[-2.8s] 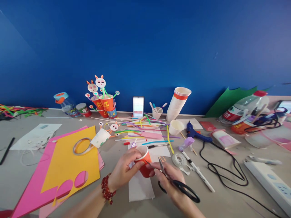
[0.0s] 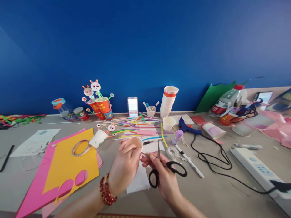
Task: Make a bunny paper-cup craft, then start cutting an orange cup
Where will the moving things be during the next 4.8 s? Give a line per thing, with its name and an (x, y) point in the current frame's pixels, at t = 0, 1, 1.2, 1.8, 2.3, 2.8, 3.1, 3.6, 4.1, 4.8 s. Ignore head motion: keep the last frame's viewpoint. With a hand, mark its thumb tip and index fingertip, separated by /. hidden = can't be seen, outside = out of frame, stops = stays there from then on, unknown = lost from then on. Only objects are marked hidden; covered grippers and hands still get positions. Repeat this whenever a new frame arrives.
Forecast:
orange paper cup: (136, 147) (136, 149) (135, 148) (132, 163) (135, 142) (133, 141) (139, 143) (140, 141) (141, 141) (138, 139)
black-handled scissors: (161, 167) (161, 168) (159, 165) (160, 178) (162, 163) (161, 158) (159, 171) (161, 169) (159, 177) (161, 162)
left hand: (139, 154)/(144, 153) (138, 154)/(141, 158) (137, 153)/(141, 155) (136, 154)/(140, 156) (137, 149)/(142, 149) (136, 151)/(144, 145) (135, 152)/(136, 152) (137, 153)/(139, 155) (136, 155)/(138, 157) (137, 156)/(142, 157)
right hand: (152, 155)/(146, 158) (149, 158)/(143, 159) (149, 154)/(144, 156) (148, 166)/(138, 163) (148, 154)/(142, 151) (149, 149)/(143, 149) (146, 157)/(141, 154) (146, 157)/(140, 155) (145, 159)/(139, 159) (144, 153)/(143, 157)

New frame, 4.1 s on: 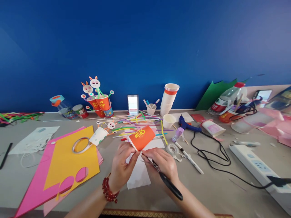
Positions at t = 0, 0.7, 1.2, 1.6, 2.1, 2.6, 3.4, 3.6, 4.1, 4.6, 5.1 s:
orange paper cup: (141, 138) (139, 136) (139, 136) (141, 136) (140, 135) (137, 135) (138, 137) (136, 137) (132, 138) (143, 142) (147, 148)
black-handled scissors: (160, 173) (162, 158) (161, 164) (155, 171) (159, 168) (158, 155) (160, 159) (159, 157) (162, 170) (170, 154) (171, 150)
left hand: (137, 152)/(139, 154) (138, 153)/(143, 154) (137, 152)/(142, 153) (134, 147)/(137, 145) (138, 149)/(137, 145) (137, 149)/(137, 146) (139, 152)/(140, 148) (138, 152)/(139, 148) (128, 144)/(116, 126) (134, 144)/(134, 140) (136, 146)/(136, 134)
right hand: (146, 156)/(140, 155) (145, 149)/(144, 153) (143, 152)/(141, 156) (141, 154)/(137, 154) (144, 152)/(142, 156) (143, 146)/(143, 151) (143, 149)/(143, 154) (143, 149)/(142, 153) (145, 153)/(142, 156) (153, 147)/(151, 148) (156, 143)/(156, 147)

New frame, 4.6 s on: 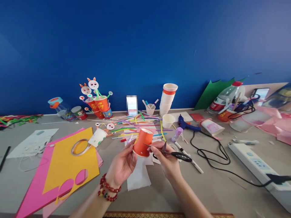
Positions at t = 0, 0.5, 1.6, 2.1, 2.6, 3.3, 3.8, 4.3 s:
orange paper cup: (143, 143) (146, 149) (132, 178) (130, 181) (129, 185) (136, 154) (130, 156) (132, 155)
black-handled scissors: (170, 154) (171, 150) (167, 165) (165, 168) (161, 168) (166, 156) (167, 162) (168, 165)
left hand: (134, 145)/(134, 141) (135, 148)/(136, 135) (139, 156)/(136, 164) (145, 163)/(141, 167) (148, 170)/(143, 174) (122, 151)/(133, 136) (135, 162)/(132, 147) (140, 161)/(133, 144)
right hand: (153, 148)/(151, 149) (156, 144)/(155, 147) (148, 164)/(150, 173) (146, 171)/(149, 179) (145, 180)/(145, 184) (150, 154)/(153, 161) (149, 157)/(151, 163) (149, 157)/(151, 165)

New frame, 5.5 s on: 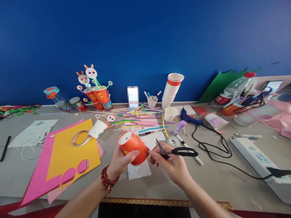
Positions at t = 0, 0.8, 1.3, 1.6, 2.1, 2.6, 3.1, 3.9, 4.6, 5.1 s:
orange paper cup: (134, 148) (136, 148) (135, 150) (137, 150) (136, 151) (136, 151) (137, 153) (137, 150) (133, 152) (134, 151)
black-handled scissors: (169, 153) (169, 154) (170, 155) (169, 155) (168, 167) (166, 156) (167, 179) (169, 172) (170, 168) (170, 177)
left hand: (138, 150)/(138, 140) (140, 149)/(141, 143) (141, 154)/(140, 142) (142, 154)/(141, 143) (142, 153)/(142, 146) (142, 153)/(143, 147) (144, 153)/(144, 149) (139, 150)/(143, 144) (143, 165)/(134, 142) (137, 160)/(135, 140)
right hand: (151, 152)/(153, 159) (151, 153)/(152, 160) (152, 154)/(156, 162) (151, 154)/(154, 161) (149, 162)/(151, 168) (149, 157)/(152, 164) (151, 165)/(149, 174) (152, 161)/(154, 170) (149, 159)/(153, 170) (150, 162)/(150, 170)

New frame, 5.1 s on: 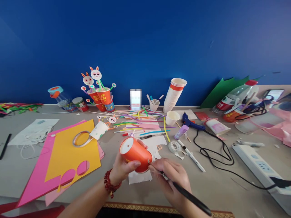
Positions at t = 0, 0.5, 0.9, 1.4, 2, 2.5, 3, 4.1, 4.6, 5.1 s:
orange paper cup: (136, 154) (136, 163) (132, 150) (137, 150) (143, 158) (145, 156) (143, 156) (142, 161) (140, 162) (139, 165)
black-handled scissors: (173, 183) (171, 163) (180, 168) (169, 165) (171, 155) (183, 154) (174, 159) (176, 169) (173, 169) (172, 171)
left hand: (139, 163)/(137, 143) (147, 174)/(136, 149) (129, 151)/(136, 140) (130, 146)/(141, 141) (144, 172)/(146, 144) (141, 159)/(143, 141) (141, 156)/(143, 140) (140, 152)/(141, 157) (141, 154)/(143, 157) (141, 155)/(141, 160)
right hand: (152, 166)/(152, 175) (152, 159)/(154, 170) (161, 160)/(161, 170) (153, 161)/(154, 165) (156, 152)/(158, 158) (165, 149)/(164, 155) (155, 159)/(156, 168) (157, 160)/(154, 165) (154, 161)/(151, 162) (154, 163)/(147, 154)

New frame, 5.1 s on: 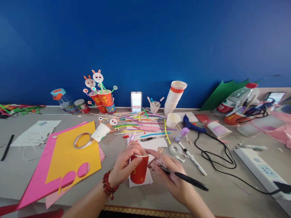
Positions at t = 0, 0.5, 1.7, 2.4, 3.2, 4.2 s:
orange paper cup: (139, 168) (137, 173) (136, 171) (136, 173) (142, 156) (137, 146)
black-handled scissors: (173, 174) (170, 175) (170, 161) (167, 167) (172, 167) (167, 160)
left hand: (142, 157)/(142, 162) (144, 158)/(142, 164) (141, 155)/(140, 162) (145, 158)/(142, 164) (140, 157)/(145, 159) (139, 154)/(143, 155)
right hand: (155, 165)/(148, 157) (153, 169)/(145, 168) (153, 158)/(156, 165) (152, 164)/(149, 168) (154, 158)/(151, 165) (151, 151)/(149, 155)

